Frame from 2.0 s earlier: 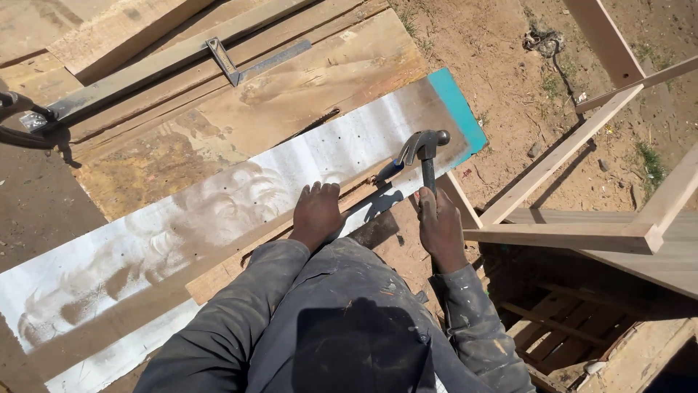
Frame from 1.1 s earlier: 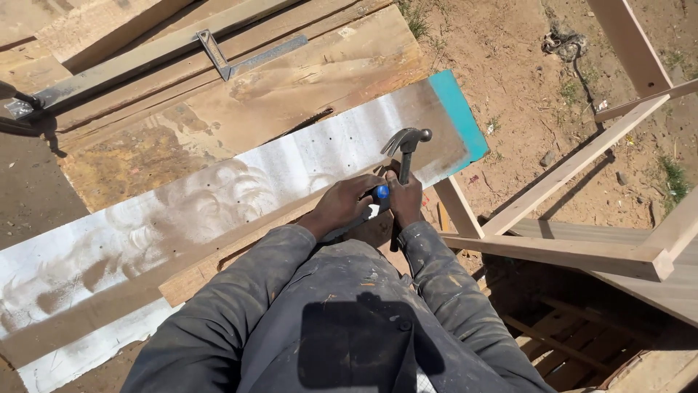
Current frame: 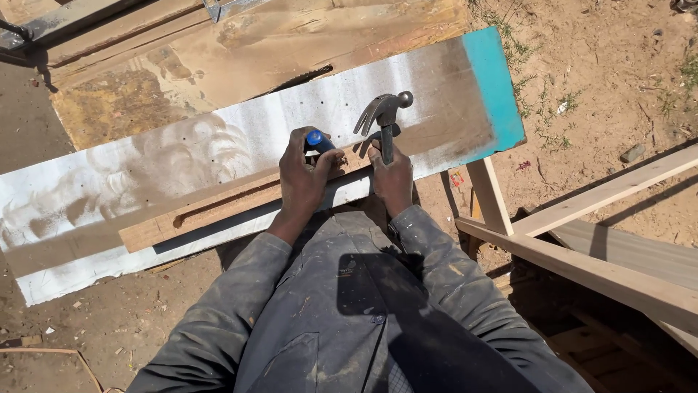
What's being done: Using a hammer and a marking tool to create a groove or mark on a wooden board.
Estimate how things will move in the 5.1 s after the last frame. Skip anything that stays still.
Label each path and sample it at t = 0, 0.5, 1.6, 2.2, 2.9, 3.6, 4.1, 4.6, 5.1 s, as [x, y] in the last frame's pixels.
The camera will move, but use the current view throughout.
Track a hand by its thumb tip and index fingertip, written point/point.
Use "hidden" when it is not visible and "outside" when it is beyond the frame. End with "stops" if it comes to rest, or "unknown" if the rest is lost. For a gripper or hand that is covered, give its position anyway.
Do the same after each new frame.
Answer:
claw hammer: [387, 140] [384, 140] [358, 176] [493, 223] [364, 171] [373, 116] [371, 126] stops
blue-handled chisel: [322, 144] [339, 163] hidden [348, 155] [348, 155] [357, 151] [325, 183] [325, 148] [329, 155]
grooved wooden board: [245, 198] [247, 200] [228, 207] [225, 206] [217, 206] [226, 204] [242, 198] [250, 183] [247, 179]
left hand: [339, 148]/[314, 132] [353, 168]/[344, 152] [342, 160]/[340, 148] [312, 198]/[287, 168] [314, 195]/[291, 169] [367, 141]/[351, 165] [348, 167]/[333, 193] [308, 104]/[325, 144] [327, 134]/[327, 151]
right hand: [371, 149]/[373, 143] [371, 153]/[374, 151] [362, 202]/[380, 207] [440, 229]/[424, 226] [365, 192]/[385, 207] [369, 148]/[374, 142] [354, 136]/[371, 155] [354, 130]/[373, 150] [355, 132]/[372, 148]

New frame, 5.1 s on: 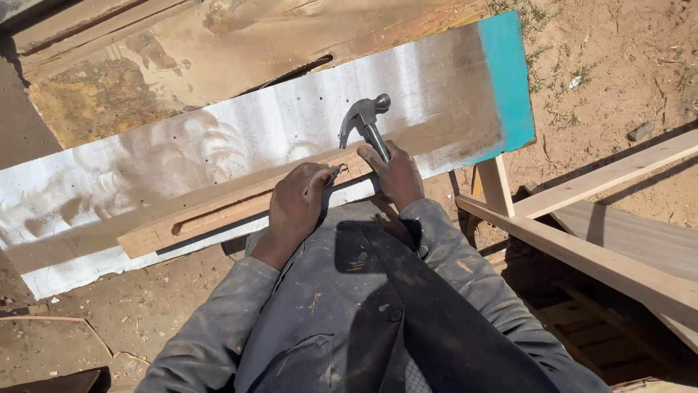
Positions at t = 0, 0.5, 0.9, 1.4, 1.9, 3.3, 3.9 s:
claw hammer: [374, 136] [372, 141] [374, 141] [374, 143] [372, 144] [376, 141] [401, 192]
blue-handled chisel: [330, 175] [338, 173] [337, 189] [321, 177] [318, 166] [352, 175] [350, 168]
grooved wooden board: [246, 202] [244, 208] [251, 206] [245, 211] [243, 212] [224, 221] [224, 221]
left hand: [328, 165]/[328, 177] [332, 176]/[326, 183] [339, 204]/[324, 188] [328, 185]/[313, 173] [335, 185]/[323, 166] [345, 212]/[347, 184] [343, 209]/[342, 179]
right hand: [357, 148]/[374, 159] [356, 151]/[374, 162] [364, 148]/[379, 160] [357, 149]/[373, 160] [358, 149]/[373, 161] [373, 166]/[379, 162] [397, 222]/[393, 214]

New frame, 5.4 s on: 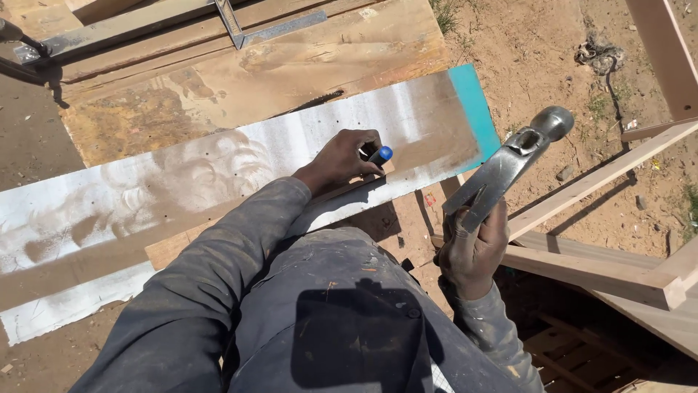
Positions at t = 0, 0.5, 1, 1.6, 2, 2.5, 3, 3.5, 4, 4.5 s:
claw hammer: [502, 175] [399, 169] [391, 169] [408, 141] [389, 109] stops
blue-handled chisel: [380, 157] [367, 151] [371, 155] [375, 159] [370, 159] [369, 158] [406, 151] [370, 167] [388, 156] [361, 146]
left hand: [383, 169]/[378, 151] [376, 164]/[377, 150] [340, 196]/[324, 169] [339, 198]/[323, 175] [339, 197]/[323, 173] [337, 196]/[324, 173] [340, 192]/[325, 169] [338, 191]/[325, 170] [339, 191]/[324, 169] [336, 178]/[322, 163]
right hand: [464, 201]/[457, 201] [402, 191]/[405, 205] [411, 190]/[423, 193] [414, 157]/[419, 152] [369, 142]/[366, 130] [382, 119]/[380, 140] [461, 118]/[441, 138] [410, 123]/[397, 139] [425, 125]/[405, 148] [372, 118]/[364, 142]

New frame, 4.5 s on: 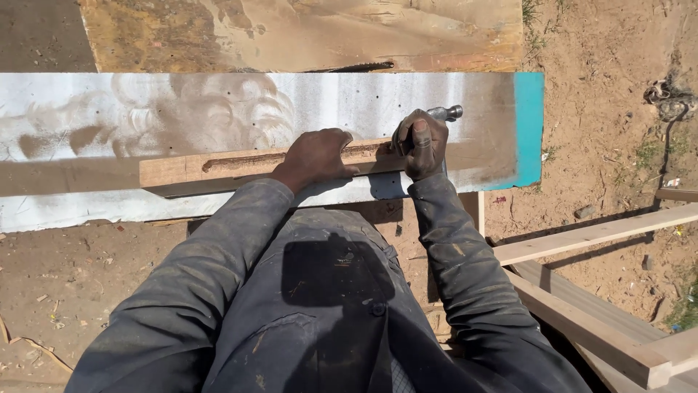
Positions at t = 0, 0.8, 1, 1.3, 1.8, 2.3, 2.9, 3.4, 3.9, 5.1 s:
claw hammer: [442, 116] [442, 116] [442, 116] [442, 116] [442, 116] [442, 116] [442, 116] [442, 116] [442, 116] [456, 158]
blue-handled chisel: [397, 146] [401, 142] [401, 137] [405, 143] [395, 138] [400, 129] [391, 142] [400, 149] [401, 158] [411, 173]
grooved wooden board: [273, 167] [280, 162] [281, 160] [284, 166] [272, 160] [278, 154] [269, 164] [279, 170] [276, 176] [313, 187]
left hand: [358, 169]/[348, 147] [362, 167]/[349, 147] [362, 163]/[349, 146] [359, 175]/[352, 153] [359, 165]/[348, 143] [359, 164]/[347, 146] [360, 170]/[351, 145] [356, 178]/[350, 156] [359, 184]/[354, 153] [419, 181]/[419, 167]
right hand: [420, 120]/[401, 143] [438, 112]/[416, 135] [433, 109]/[412, 132] [428, 89]/[413, 117] [419, 113]/[405, 136] [416, 76]/[405, 104] [421, 114]/[405, 137] [414, 92]/[403, 120] [420, 146]/[407, 156] [446, 183]/[446, 182]

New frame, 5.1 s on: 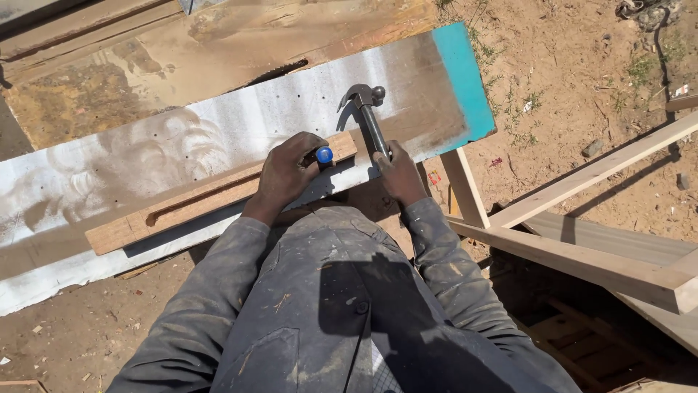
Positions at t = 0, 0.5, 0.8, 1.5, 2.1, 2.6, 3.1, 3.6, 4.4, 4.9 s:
claw hammer: [373, 129] [349, 165] [370, 162] [381, 117] [356, 163] stops
blue-handled chisel: [323, 156] [313, 148] [306, 142] [325, 147] [311, 149] [307, 153] [305, 149] [297, 149] [308, 141] [314, 144]
grooved wooden board: [224, 193] [224, 193] [224, 193] [217, 199] [200, 201] [198, 206] [193, 202] [190, 203] [186, 202] [183, 202]
left hand: [330, 161]/[324, 148] [334, 152]/[323, 143] [335, 146]/[327, 144] [309, 181]/[293, 152] [293, 186]/[273, 161] [287, 181]/[275, 160] [276, 168]/[280, 156] [272, 165]/[278, 149] [273, 165]/[277, 151] [276, 164]/[275, 156]
right hand: [376, 156]/[380, 156] [382, 201]/[380, 183] [389, 214]/[393, 175] [388, 140]/[394, 123] [284, 143]/[305, 145] [296, 120]/[304, 158] [286, 103]/[305, 130] [292, 120]/[296, 150] [299, 87]/[298, 116] [315, 110]/[313, 137]

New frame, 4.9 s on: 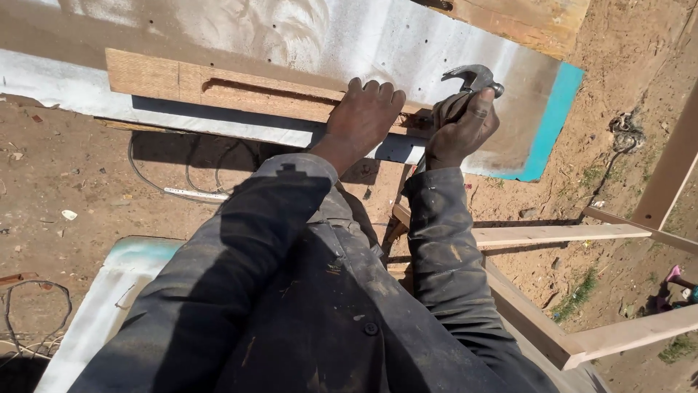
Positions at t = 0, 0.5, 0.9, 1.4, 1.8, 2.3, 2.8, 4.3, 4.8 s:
blue-handled chisel: [434, 118] [440, 120] [441, 114] [441, 135] [448, 119] [450, 132] [449, 129] [438, 130] [448, 127]
grooved wooden board: [270, 96] [273, 97] [270, 97] [279, 97] [271, 97] [279, 96] [277, 97] [281, 92] [285, 90]
right hand: [492, 98]/[462, 120] [502, 88]/[464, 115] [509, 67]/[471, 87] [498, 117]/[468, 128] [512, 93]/[484, 107] [447, 139]/[461, 127] [442, 138]/[444, 127] [437, 142]/[444, 133] [442, 141]/[445, 130]

